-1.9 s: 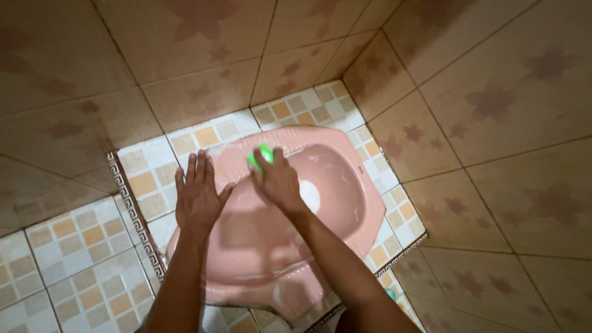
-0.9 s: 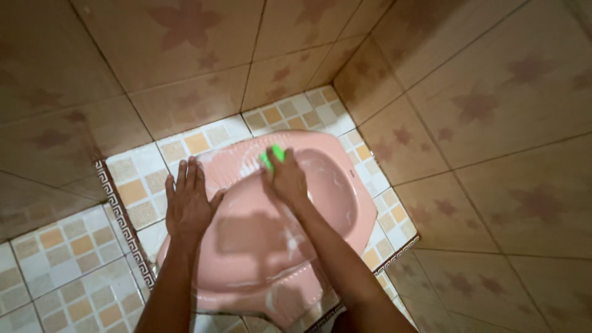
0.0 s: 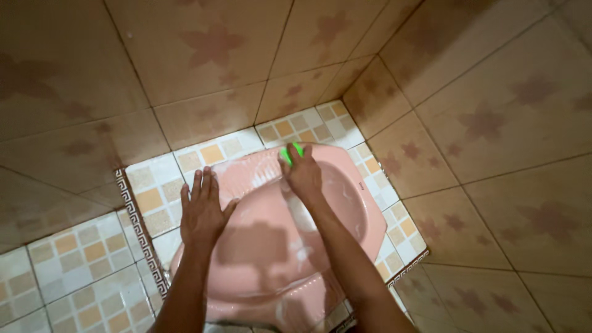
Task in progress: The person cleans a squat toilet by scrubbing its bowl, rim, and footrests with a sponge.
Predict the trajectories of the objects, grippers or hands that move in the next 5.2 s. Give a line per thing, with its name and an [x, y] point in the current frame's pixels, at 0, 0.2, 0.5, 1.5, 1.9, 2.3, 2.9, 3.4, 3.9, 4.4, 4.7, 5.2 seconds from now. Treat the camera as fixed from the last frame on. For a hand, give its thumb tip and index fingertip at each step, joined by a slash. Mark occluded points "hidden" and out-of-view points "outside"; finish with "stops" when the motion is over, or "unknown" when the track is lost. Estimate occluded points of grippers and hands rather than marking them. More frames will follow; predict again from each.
green scrubbing sponge: [291, 153] [274, 172] [260, 169] [272, 153] [285, 153] [264, 157] [308, 238] [315, 282] [343, 267] [345, 272] [296, 299] [304, 300]
left hand: [238, 199]/[212, 172] [236, 198]/[211, 171] [235, 195]/[210, 170] [238, 200]/[212, 174] [237, 201]/[213, 175] [240, 200]/[213, 176] [257, 219]/[241, 197] [308, 252]/[302, 239] [290, 266]/[284, 247] [280, 258]/[275, 240] [284, 257]/[278, 239] [289, 260]/[283, 243]
right hand: [280, 160]/[288, 143] [266, 182]/[271, 162] [255, 185]/[257, 165] [262, 162]/[268, 143] [274, 163]/[281, 142] [259, 166]/[265, 140] [303, 247]/[307, 222] [308, 294]/[313, 263] [335, 281]/[335, 251] [331, 282]/[340, 263] [295, 309]/[299, 282] [301, 310]/[306, 284]

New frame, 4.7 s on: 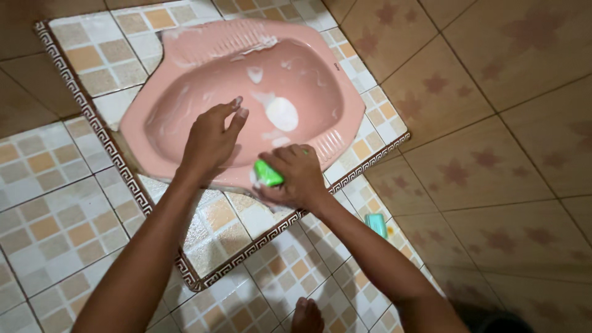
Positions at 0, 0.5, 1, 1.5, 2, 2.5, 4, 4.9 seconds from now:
green scrubbing sponge: [268, 173] [277, 175] [295, 173] [275, 173] [273, 179] [292, 164] [345, 108] [337, 127]
left hand: [246, 110]/[240, 101] [252, 115]/[247, 106] [269, 113]/[265, 104] [296, 112]/[290, 104] [271, 124]/[258, 111] [277, 120]/[264, 108] [286, 129]/[273, 117] [277, 151]/[260, 135]
right hand: [268, 184]/[271, 154] [275, 186]/[279, 157] [286, 181]/[292, 149] [276, 184]/[277, 153] [271, 193]/[270, 157] [285, 183]/[284, 149] [331, 124]/[340, 93] [322, 140]/[332, 105]

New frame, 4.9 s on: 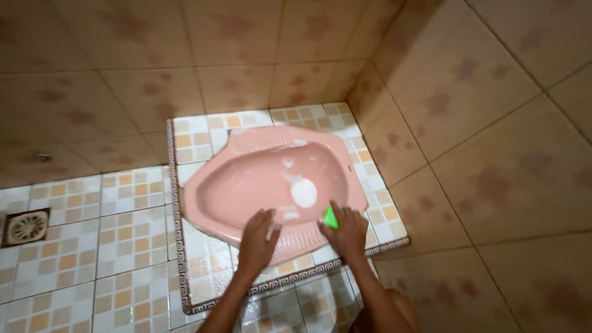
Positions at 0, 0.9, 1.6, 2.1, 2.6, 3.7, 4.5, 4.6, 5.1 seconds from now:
green scrubbing sponge: [331, 218] [282, 248] [319, 228] [313, 227] [299, 232] [294, 241] [288, 246] [302, 229] [298, 223]
right hand: [318, 226]/[331, 202] [270, 260]/[278, 233] [304, 239]/[319, 214] [297, 235]/[313, 210] [285, 240]/[297, 214] [282, 254]/[289, 225] [276, 260]/[282, 230] [288, 239]/[300, 212] [284, 232]/[298, 207]

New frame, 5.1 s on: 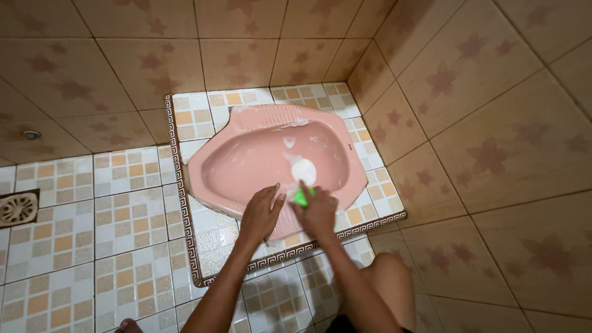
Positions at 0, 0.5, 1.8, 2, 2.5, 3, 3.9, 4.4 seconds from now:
green scrubbing sponge: [302, 196] [296, 201] [302, 208] [315, 212] [337, 198] [337, 194] [330, 207] [303, 219]
left hand: [283, 195]/[277, 184] [283, 198]/[277, 188] [288, 202]/[283, 189] [289, 201]/[284, 190] [292, 200]/[287, 189] [290, 200]/[286, 190] [275, 200]/[270, 189] [271, 221]/[261, 205]
right hand: [289, 205]/[302, 181] [283, 210]/[296, 184] [289, 219]/[301, 194] [303, 221]/[312, 196] [320, 205]/[335, 183] [320, 199]/[336, 179] [314, 212]/[329, 190] [292, 225]/[303, 199]

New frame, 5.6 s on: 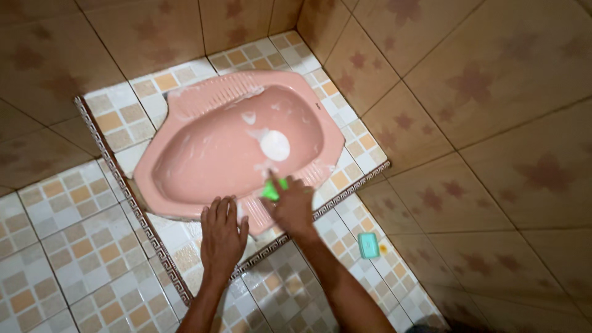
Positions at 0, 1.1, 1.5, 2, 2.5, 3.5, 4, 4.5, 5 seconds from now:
green scrubbing sponge: [274, 189] [303, 174] [286, 193] [301, 177] [298, 177] [300, 176] [281, 186] [277, 205] [286, 203]
right hand: [261, 202]/[271, 171] [289, 182]/[304, 155] [274, 202]/[282, 171] [286, 187]/[300, 159] [282, 186]/[296, 158] [287, 188]/[297, 158] [269, 199]/[277, 168] [266, 220]/[269, 189] [276, 220]/[276, 189]

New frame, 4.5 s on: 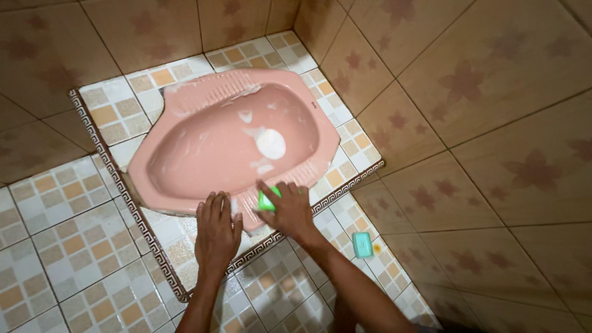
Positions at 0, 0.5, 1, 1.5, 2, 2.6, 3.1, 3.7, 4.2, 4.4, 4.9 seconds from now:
green scrubbing sponge: [268, 198] [276, 196] [280, 193] [297, 179] [289, 176] [258, 207] [260, 207] [293, 191] [290, 185] [272, 176] [276, 176]
left hand: [240, 212]/[226, 195] [237, 213]/[225, 194] [236, 213]/[224, 194] [237, 212]/[226, 194] [210, 217]/[201, 199] [210, 219]/[204, 201] [210, 220]/[202, 201] [212, 223]/[205, 205] stops
right hand: [257, 213]/[260, 182] [266, 214]/[267, 182] [269, 208]/[271, 175] [281, 189]/[294, 164] [273, 185]/[287, 157] [250, 219]/[252, 188] [251, 223]/[251, 192] [278, 202]/[287, 175] [277, 195]/[283, 166] [259, 186]/[266, 158] [264, 185]/[272, 158]

